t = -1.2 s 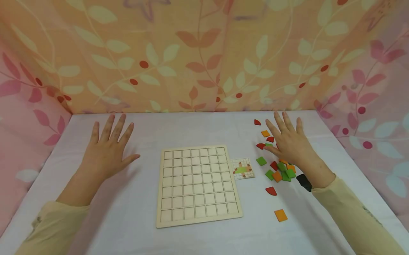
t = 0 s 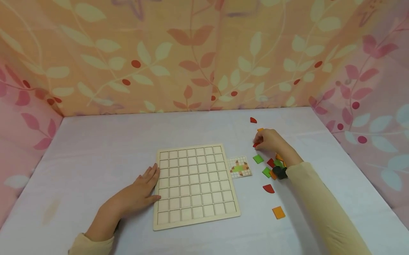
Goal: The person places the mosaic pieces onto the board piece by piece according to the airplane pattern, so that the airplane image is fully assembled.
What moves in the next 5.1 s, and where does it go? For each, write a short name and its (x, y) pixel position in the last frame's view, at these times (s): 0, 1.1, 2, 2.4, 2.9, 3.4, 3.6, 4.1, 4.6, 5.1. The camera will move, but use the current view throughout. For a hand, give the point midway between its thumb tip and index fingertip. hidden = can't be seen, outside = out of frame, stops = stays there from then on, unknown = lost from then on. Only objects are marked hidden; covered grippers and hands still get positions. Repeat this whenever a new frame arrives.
red quarter-circle tile: (256, 145) (235, 144) (197, 156) (192, 160) stops
right hand: (255, 146) (234, 140) (197, 153) (191, 156) (193, 158) (193, 158) (194, 158) (212, 149) (241, 147) (266, 148)

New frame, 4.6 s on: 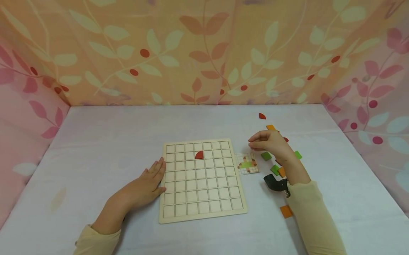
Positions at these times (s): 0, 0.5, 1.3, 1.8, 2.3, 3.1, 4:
orange square tile: (289, 154) (289, 154) (289, 154) (289, 154) (289, 154) (283, 150) (252, 149)
right hand: (249, 143) (276, 145) (290, 150) (289, 153) (289, 155) (285, 148) (253, 149)

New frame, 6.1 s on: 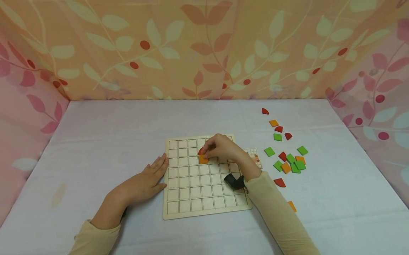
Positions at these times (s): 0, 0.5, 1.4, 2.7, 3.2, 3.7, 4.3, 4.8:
right hand: (201, 157) (202, 157) (228, 145) (279, 139) (289, 137) (294, 134) (291, 135) (291, 137)

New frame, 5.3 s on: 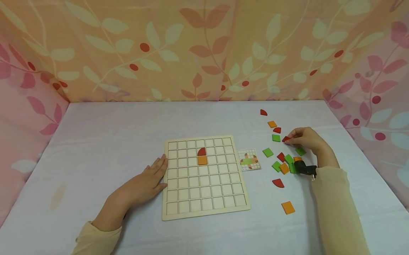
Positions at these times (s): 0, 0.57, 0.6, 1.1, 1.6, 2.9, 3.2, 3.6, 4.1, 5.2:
red quarter-circle tile: (287, 139) (275, 134) (274, 134) (251, 136) (228, 140) (191, 160) (185, 165) (183, 169) (183, 172) (182, 173)
right hand: (286, 140) (275, 136) (274, 136) (251, 137) (228, 141) (189, 162) (182, 167) (182, 168) stops

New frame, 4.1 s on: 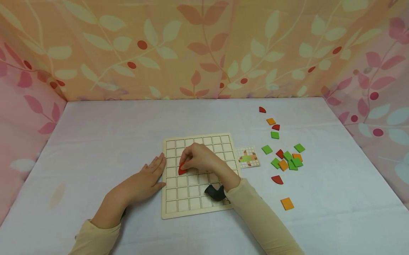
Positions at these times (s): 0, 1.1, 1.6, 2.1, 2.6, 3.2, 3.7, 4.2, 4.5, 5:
right hand: (179, 169) (182, 169) (181, 170) (183, 168) (208, 159) (245, 149) (266, 144) (269, 147) stops

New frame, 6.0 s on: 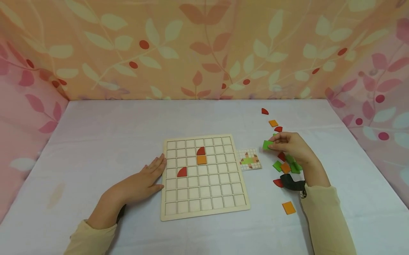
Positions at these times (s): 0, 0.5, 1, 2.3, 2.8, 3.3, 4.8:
green square tile: (268, 145) (261, 146) (248, 150) (200, 165) (193, 169) stops
right hand: (270, 144) (263, 145) (249, 151) (200, 165) (194, 167) (194, 170) (219, 160)

